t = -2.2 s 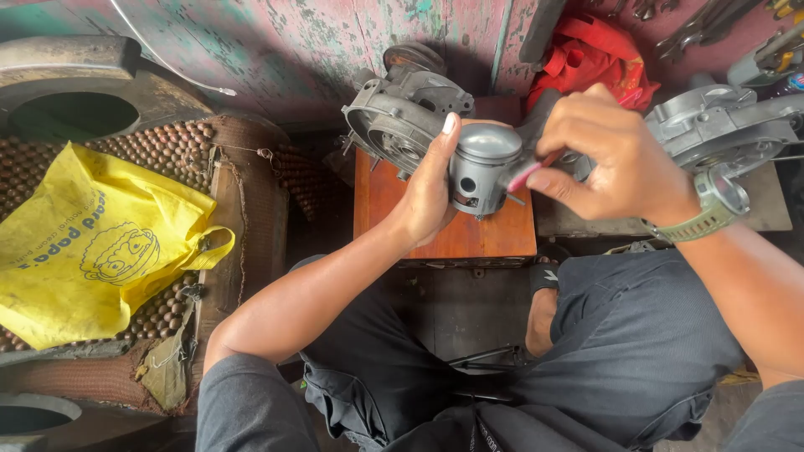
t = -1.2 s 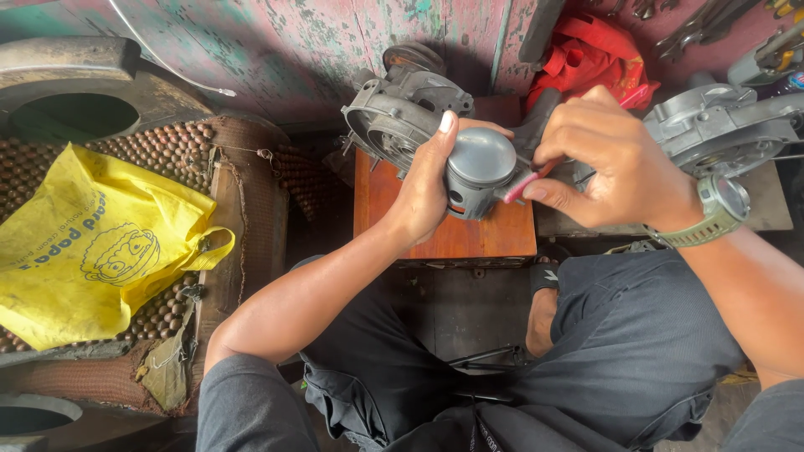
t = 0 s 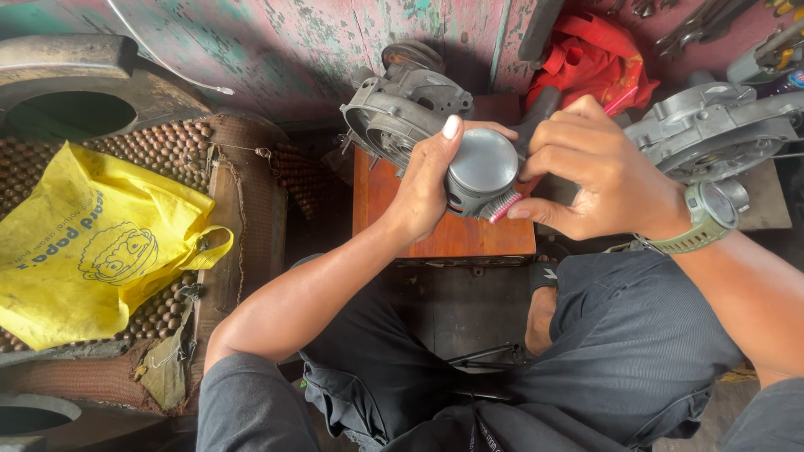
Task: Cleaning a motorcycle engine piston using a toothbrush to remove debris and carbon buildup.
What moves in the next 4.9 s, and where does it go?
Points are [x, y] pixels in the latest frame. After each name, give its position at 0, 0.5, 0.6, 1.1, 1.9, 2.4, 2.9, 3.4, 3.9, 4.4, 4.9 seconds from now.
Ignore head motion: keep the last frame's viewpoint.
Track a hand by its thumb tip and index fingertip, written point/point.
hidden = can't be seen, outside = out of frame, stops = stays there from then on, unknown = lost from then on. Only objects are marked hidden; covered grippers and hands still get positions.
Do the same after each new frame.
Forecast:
red toothbrush: [534, 183] [542, 172] [549, 162] [543, 172] [542, 171] [536, 178] [542, 167] [541, 168] [535, 175] [544, 166] [544, 163]
left hand: [455, 117]/[515, 143] [446, 114]/[511, 143] stops
right hand: [510, 215]/[532, 183] [514, 203]/[536, 170] [521, 189]/[543, 160] [515, 199]/[539, 168] [515, 203]/[540, 170] [511, 209]/[534, 177] [516, 196]/[538, 166] [513, 196]/[538, 167] [508, 206]/[528, 174] [518, 196]/[542, 164] [517, 192]/[541, 166]

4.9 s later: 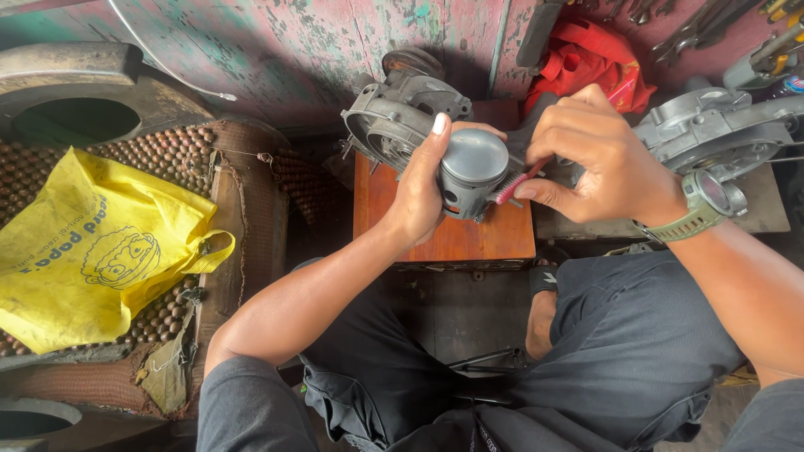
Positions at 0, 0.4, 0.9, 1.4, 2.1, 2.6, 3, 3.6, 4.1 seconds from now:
silver metal piston: [474, 172] [475, 173] [473, 171] [491, 173] [481, 161] [465, 177] [453, 183] [452, 188] [450, 189]
red toothbrush: [540, 167] [542, 163] [577, 138] [661, 90] [620, 107] [638, 136] [621, 148] [600, 133] [539, 162]
left hand: [441, 116]/[504, 143] [442, 116]/[505, 145] [439, 119]/[505, 149] [472, 130]/[517, 150] [465, 116]/[503, 147] [449, 133]/[490, 166] [433, 136]/[481, 171] [435, 142]/[478, 181] [441, 144]/[471, 172]
right hand: [514, 195]/[537, 170] [517, 190]/[538, 165] [566, 148]/[553, 153] [669, 86]/[609, 83] [593, 118]/[600, 107] [572, 141]/[561, 135] [585, 159]/[572, 147] [539, 146]/[524, 133] [467, 181]/[456, 181]

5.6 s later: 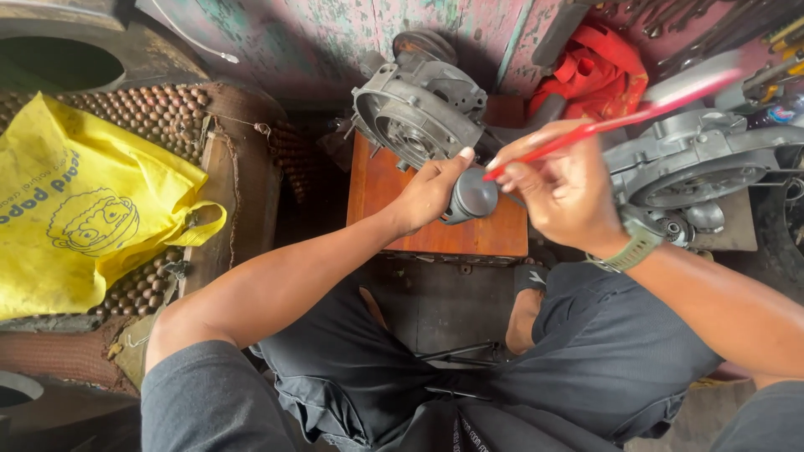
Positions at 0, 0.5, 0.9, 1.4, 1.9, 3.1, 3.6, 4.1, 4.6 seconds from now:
silver metal piston: [471, 195] [465, 200] [464, 197] [463, 198] [466, 187] [464, 166] [471, 167] stops
red toothbrush: [613, 124] [613, 124] [530, 140] [542, 135] [629, 125] [526, 134] [533, 139] [511, 152] [507, 157]
left hand: [462, 156]/[473, 191] [458, 159]/[476, 198] [463, 157]/[466, 199] [462, 152]/[474, 190] [456, 136]/[491, 175] [484, 196]/[479, 146] [488, 199]/[484, 137] [496, 201]/[494, 141] [495, 204]/[495, 146]
right hand: [511, 165]/[526, 142] [510, 148]/[506, 143] [482, 179]/[476, 177] [483, 173]/[476, 172] [537, 137]/[539, 131] [538, 145]/[528, 149] [545, 140]/[530, 140] [526, 158]/[509, 148] [524, 162]/[505, 152]

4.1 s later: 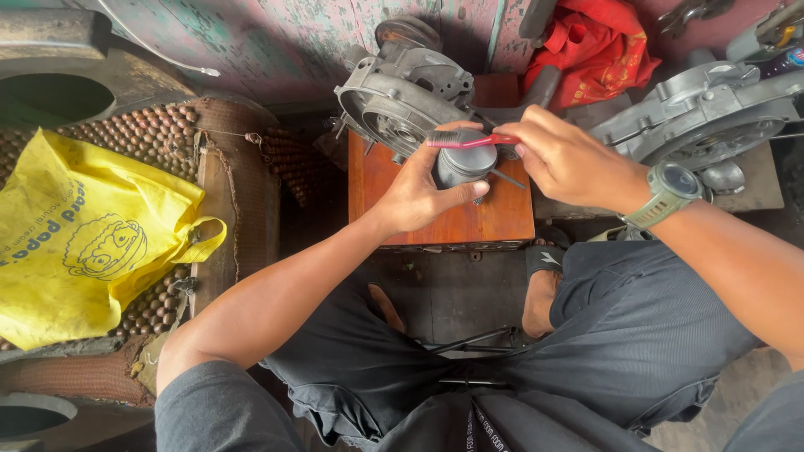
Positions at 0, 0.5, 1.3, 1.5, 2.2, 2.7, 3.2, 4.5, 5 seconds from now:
silver metal piston: [466, 159] [463, 162] [453, 160] [449, 155] [451, 150] [446, 151] [444, 153] [443, 138] [444, 133]
red toothbrush: [500, 139] [496, 144] [523, 104] [517, 118] [512, 136] [509, 135] [508, 142] [525, 94] [518, 125]
left hand: [487, 192]/[480, 130] [486, 195]/[481, 134] [465, 163]/[468, 131] [451, 164]/[463, 130] [449, 159]/[469, 129] [440, 160]/[472, 134] [434, 161]/[466, 140] [424, 146]/[454, 99] [422, 140]/[452, 97]
right hand: [515, 144]/[497, 135] [514, 148]/[494, 139] [538, 123]/[529, 110] [541, 121]/[524, 112] [543, 125]/[524, 124] [535, 128]/[524, 128] [526, 142]/[522, 133] [547, 106]/[536, 101] [538, 122]/[528, 114]

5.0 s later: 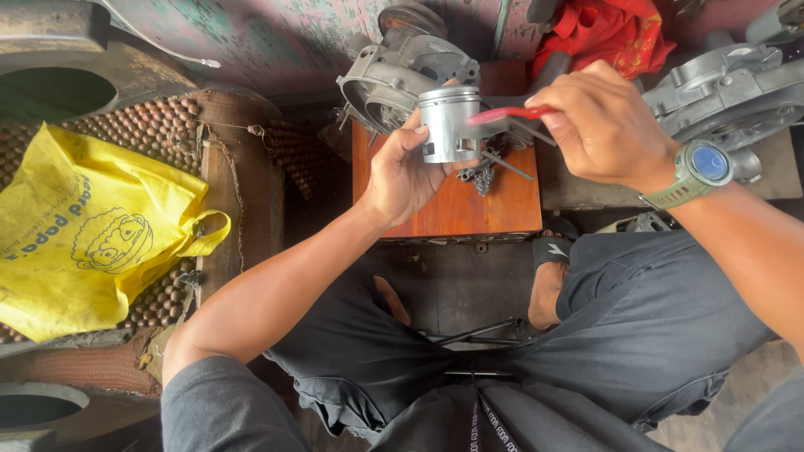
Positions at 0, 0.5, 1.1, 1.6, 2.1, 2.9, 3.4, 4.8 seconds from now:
silver metal piston: [450, 124] [454, 128] [450, 132] [454, 131] [453, 133] [449, 134] [445, 139] [444, 142]
red toothbrush: [528, 114] [529, 117] [510, 136] [515, 134] [524, 125] [510, 133] [522, 132] [509, 139]
left hand: [427, 132]/[458, 86] [431, 131]/[449, 71] [424, 117]/[452, 72] [426, 114]/[473, 109] [422, 111]/[470, 107] [414, 111]/[462, 92] [419, 111]/[468, 96] [417, 115]/[473, 116]
right hand: [548, 111]/[537, 103] [552, 113]/[538, 102] [535, 125]/[525, 117] [538, 122]/[531, 114] [548, 121]/[538, 112] [534, 129]/[529, 122] [545, 130]/[536, 117] [529, 137]/[525, 128]

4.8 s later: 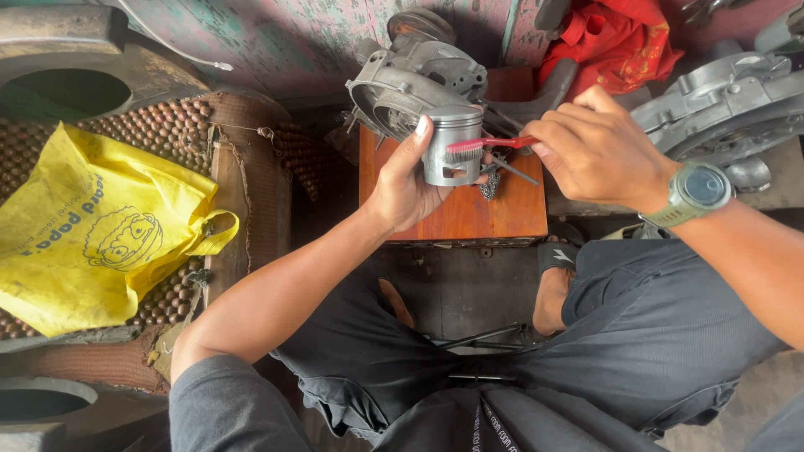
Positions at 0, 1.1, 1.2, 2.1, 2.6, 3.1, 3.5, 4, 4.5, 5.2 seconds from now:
red toothbrush: [516, 143] [525, 131] [521, 129] [521, 144] [564, 133] [525, 141] [522, 148] [535, 149] [514, 158] [533, 147]
left hand: [427, 119]/[481, 120] [420, 109]/[480, 123] [419, 110]/[484, 117] [414, 107]/[484, 120] [413, 110]/[483, 116] [413, 109]/[478, 106] [410, 110]/[482, 109] [409, 109]/[481, 107] [412, 109]/[482, 105] [416, 107]/[479, 110]
right hand: [536, 142]/[533, 133] [547, 129]/[541, 122] [547, 134]/[538, 124] [543, 144]/[539, 137] [575, 138]/[556, 123] [547, 138]/[537, 131] [541, 143]/[532, 138] [547, 148]/[537, 141] [532, 156]/[525, 148] [549, 147]/[538, 139]

